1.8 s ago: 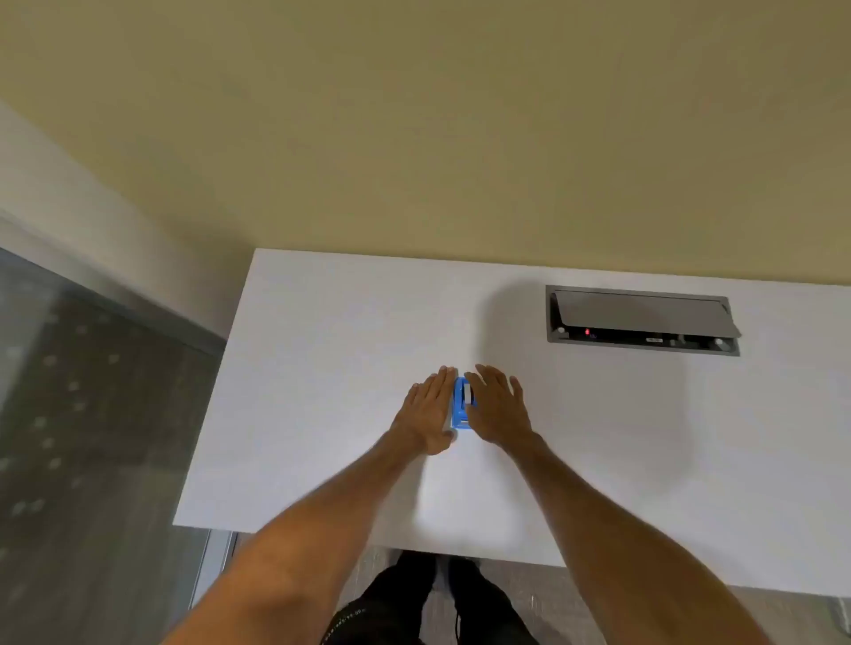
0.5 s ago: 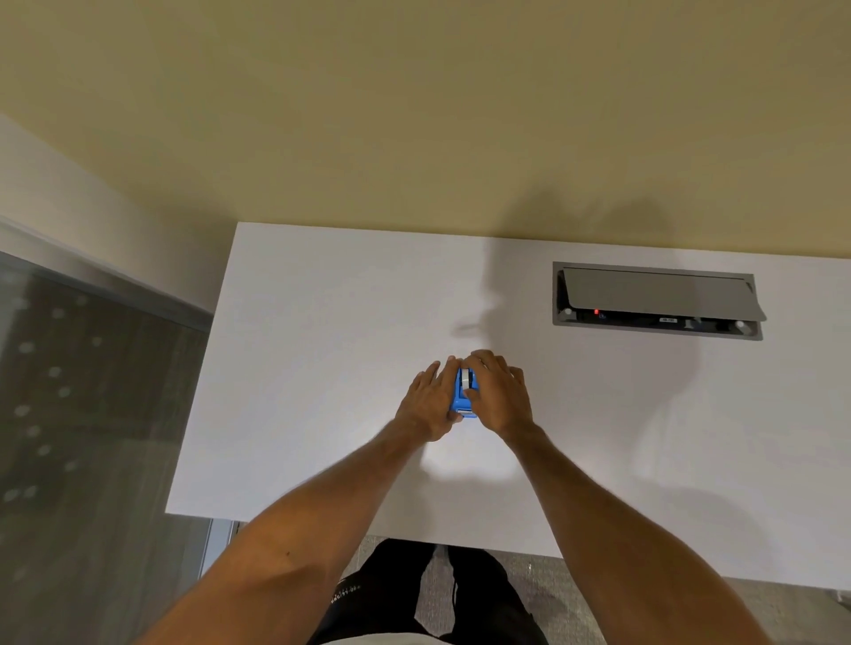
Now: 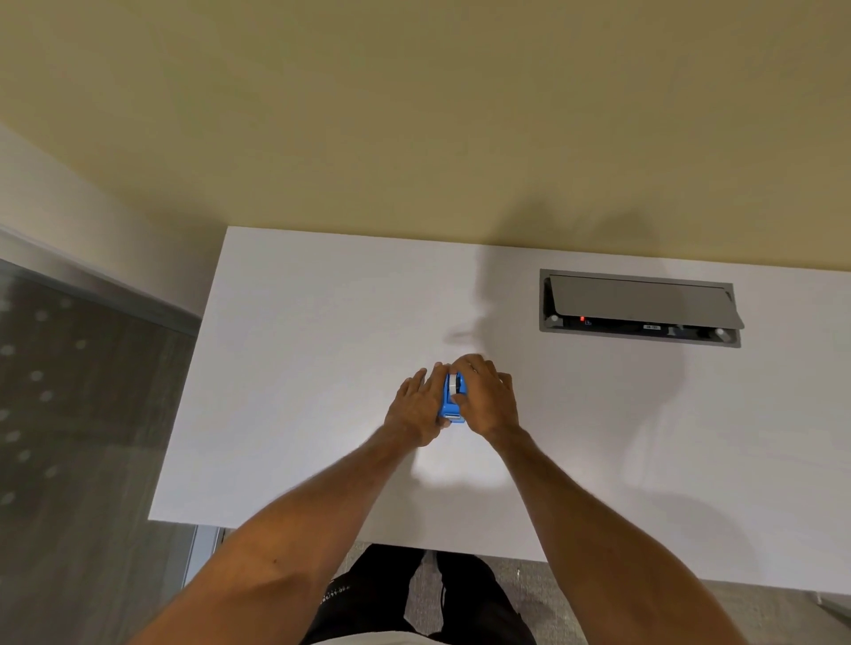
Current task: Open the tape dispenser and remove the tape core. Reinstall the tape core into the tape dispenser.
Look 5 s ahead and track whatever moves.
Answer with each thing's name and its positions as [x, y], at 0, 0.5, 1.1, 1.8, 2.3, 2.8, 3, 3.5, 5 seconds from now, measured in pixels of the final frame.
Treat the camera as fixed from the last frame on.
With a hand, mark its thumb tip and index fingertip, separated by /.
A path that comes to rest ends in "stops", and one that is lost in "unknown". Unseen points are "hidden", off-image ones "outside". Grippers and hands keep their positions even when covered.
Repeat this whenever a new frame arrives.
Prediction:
black tape core spindle: hidden [453, 385] [448, 380] [445, 394] [439, 398] [431, 403] [439, 400] [448, 393] [440, 379]
thin white tape roll: [453, 384] [457, 385] [453, 380] [445, 394] [439, 398] [432, 405] [429, 401] [420, 396] [396, 376]
left hand: [449, 418]/[442, 366] [451, 421]/[443, 366] [428, 379]/[443, 376] [441, 388]/[449, 390] [437, 389]/[449, 398] [437, 398]/[449, 402] [427, 396]/[447, 402] [426, 408]/[435, 395] [399, 390]/[395, 366]
right hand: [451, 393]/[457, 366] [454, 392]/[462, 369] [455, 394]/[460, 370] [451, 404]/[457, 382] [449, 410]/[455, 397] [446, 412]/[449, 399] [447, 410]/[449, 395] [452, 398]/[456, 391] [445, 385]/[447, 379]

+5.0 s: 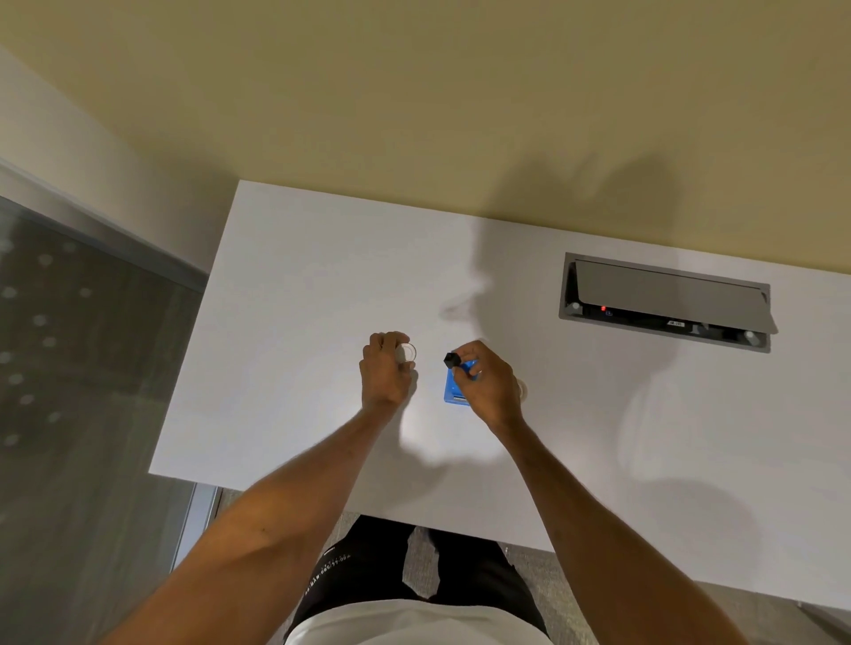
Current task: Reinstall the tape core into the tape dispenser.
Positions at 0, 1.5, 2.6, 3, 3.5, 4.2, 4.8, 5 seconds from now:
black tape core spindle: [452, 359] [489, 385] [484, 377] [486, 381] [487, 385] [484, 401] stops
clear tape roll: [516, 390] hidden [514, 393] [504, 388] [494, 395] stops
left hand: [408, 367]/[405, 342] [471, 389]/[488, 376] [472, 381]/[479, 371] [472, 388]/[482, 378] [470, 382]/[482, 375] [467, 402]/[481, 390] [462, 406]/[478, 403] [462, 399]/[478, 396]
right hand: [456, 366]/[459, 360] [499, 393]/[504, 383] [515, 407]/[524, 378] [503, 405]/[518, 379] [494, 418]/[510, 397] [483, 424]/[496, 391] [482, 423]/[492, 391] [484, 415]/[494, 385]

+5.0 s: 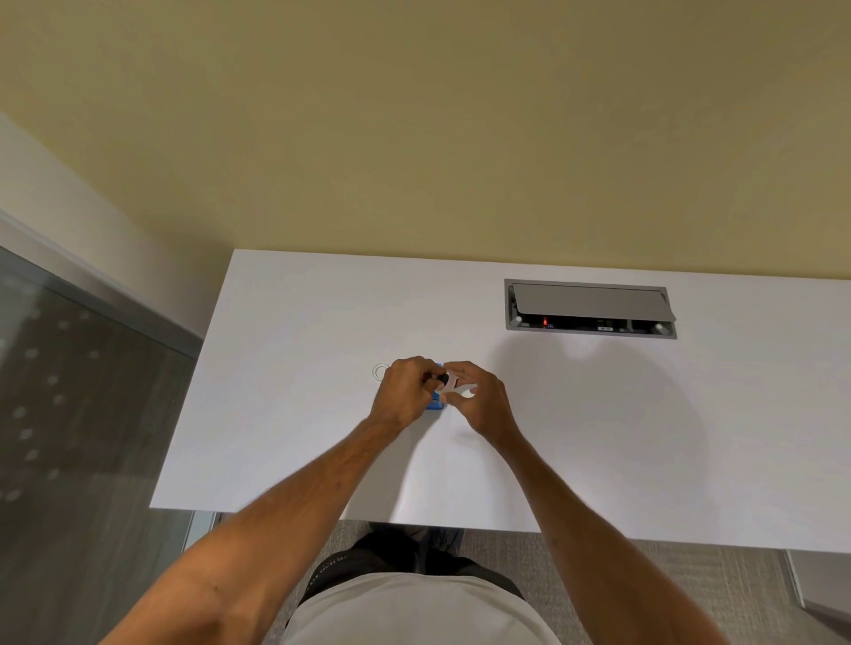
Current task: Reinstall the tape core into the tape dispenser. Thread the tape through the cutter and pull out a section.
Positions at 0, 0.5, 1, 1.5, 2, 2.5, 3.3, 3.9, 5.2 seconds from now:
black tape core spindle: [443, 379] [445, 376] [437, 375] [430, 369] [429, 366] [429, 369] [430, 370] hidden hidden
clear tape roll: [449, 383] [452, 377] [443, 373] [434, 369] stops
left hand: [426, 383]/[440, 380] [427, 383]/[443, 380] [420, 383]/[434, 374] [435, 401]/[425, 358] [429, 398]/[429, 358] [428, 397]/[430, 360] [430, 397]/[430, 367] [433, 384]/[434, 366] [433, 377]/[428, 368]
right hand: [445, 391]/[450, 368] [448, 390]/[453, 365] [442, 384]/[442, 362] [435, 376]/[436, 357] [429, 373]/[433, 354] [430, 377]/[434, 356] [428, 380]/[434, 358] [436, 371]/[438, 358] [428, 369]/[434, 357]

